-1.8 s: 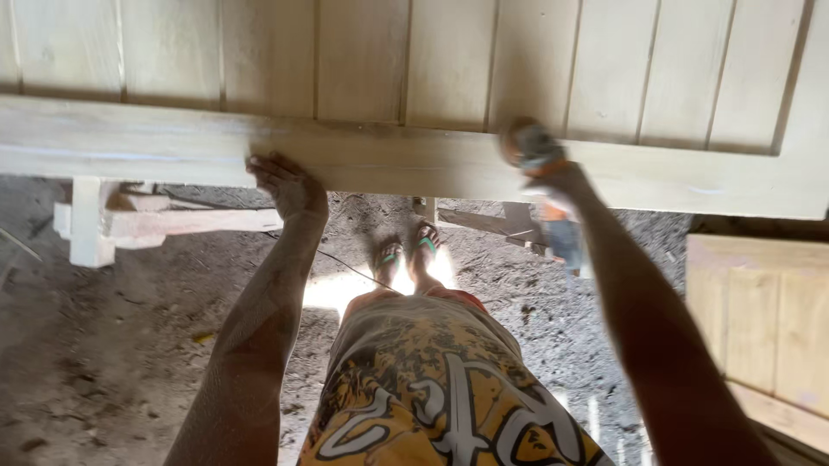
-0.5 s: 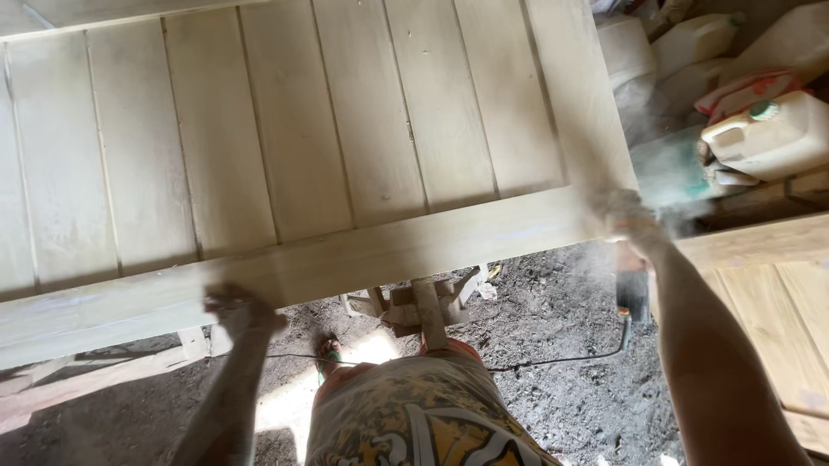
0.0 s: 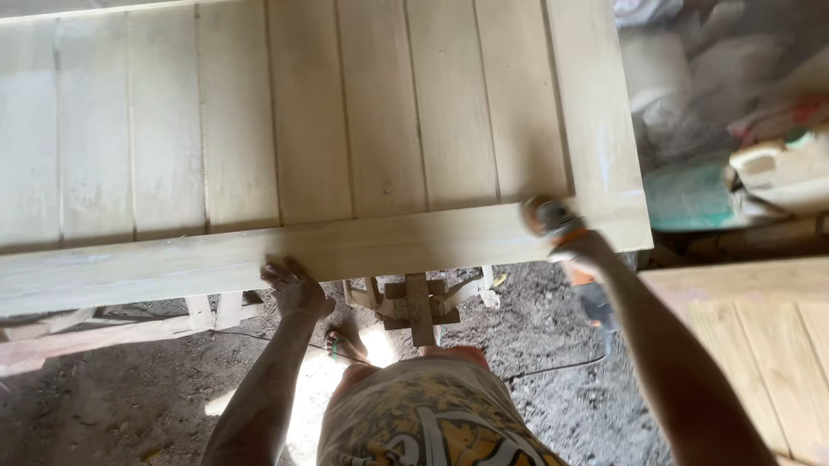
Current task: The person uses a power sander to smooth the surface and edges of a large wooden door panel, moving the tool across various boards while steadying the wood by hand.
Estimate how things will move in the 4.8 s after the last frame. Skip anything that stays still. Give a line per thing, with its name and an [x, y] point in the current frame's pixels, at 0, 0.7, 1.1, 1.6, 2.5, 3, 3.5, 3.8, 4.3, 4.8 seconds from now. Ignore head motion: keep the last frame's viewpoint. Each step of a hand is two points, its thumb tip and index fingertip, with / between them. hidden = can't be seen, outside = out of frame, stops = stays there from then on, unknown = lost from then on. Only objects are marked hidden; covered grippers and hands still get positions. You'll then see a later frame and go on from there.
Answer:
orange angle grinder with sanding disc: [574, 261] [300, 357] outside outside outside outside outside outside outside outside
left hand: [325, 300]/[281, 256] [310, 429]/[301, 406] outside outside outside outside outside outside outside outside
right hand: [551, 263]/[561, 251] [301, 326]/[301, 312] [183, 426]/[188, 414] outside outside outside outside outside outside outside

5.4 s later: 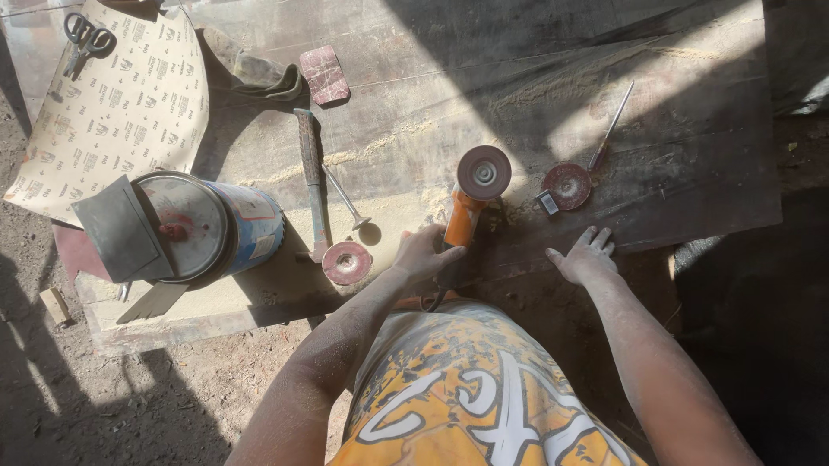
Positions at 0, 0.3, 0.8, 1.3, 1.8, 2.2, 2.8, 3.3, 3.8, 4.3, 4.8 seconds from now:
left hand: [465, 253]/[450, 237] [463, 256]/[451, 240] [464, 255]/[453, 239] [462, 254]/[451, 236] [460, 257]/[447, 236] [456, 219]/[441, 194] [497, 209]/[503, 149] [481, 205]/[463, 146] [473, 217]/[463, 177] [477, 224]/[471, 192] [492, 220]/[471, 197]
right hand: [549, 253]/[597, 227] [551, 254]/[598, 227] [552, 254]/[598, 228] [557, 260]/[599, 228] [556, 260]/[597, 229] [555, 261]/[599, 231] [553, 259]/[597, 230] [554, 248]/[587, 224] [505, 160]/[505, 175] [515, 168]/[510, 174] [523, 171]/[510, 179]

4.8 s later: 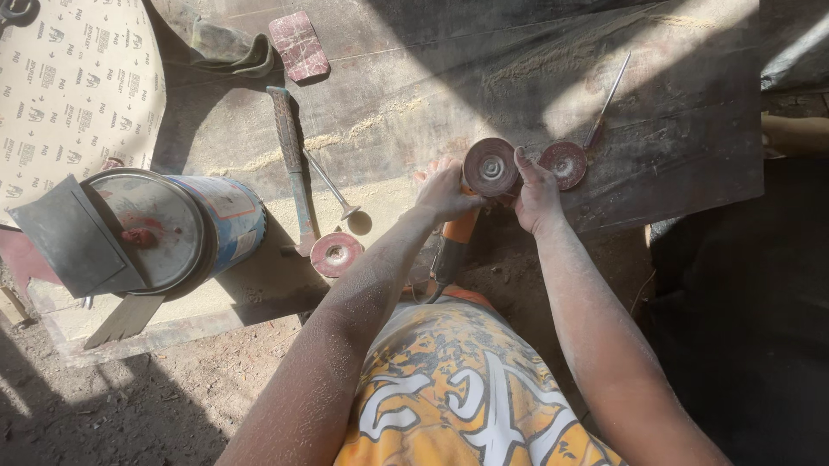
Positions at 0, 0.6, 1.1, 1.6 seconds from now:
orange angle grinder with sanding disc: [462, 217] [471, 232] stops
left hand: [488, 202]/[463, 178] [499, 216]/[475, 178] [497, 214]/[475, 178] [490, 213]/[477, 186]
right hand: [522, 151]/[506, 159] [555, 162]/[525, 166] [510, 154]/[507, 169] [481, 213]/[487, 169]

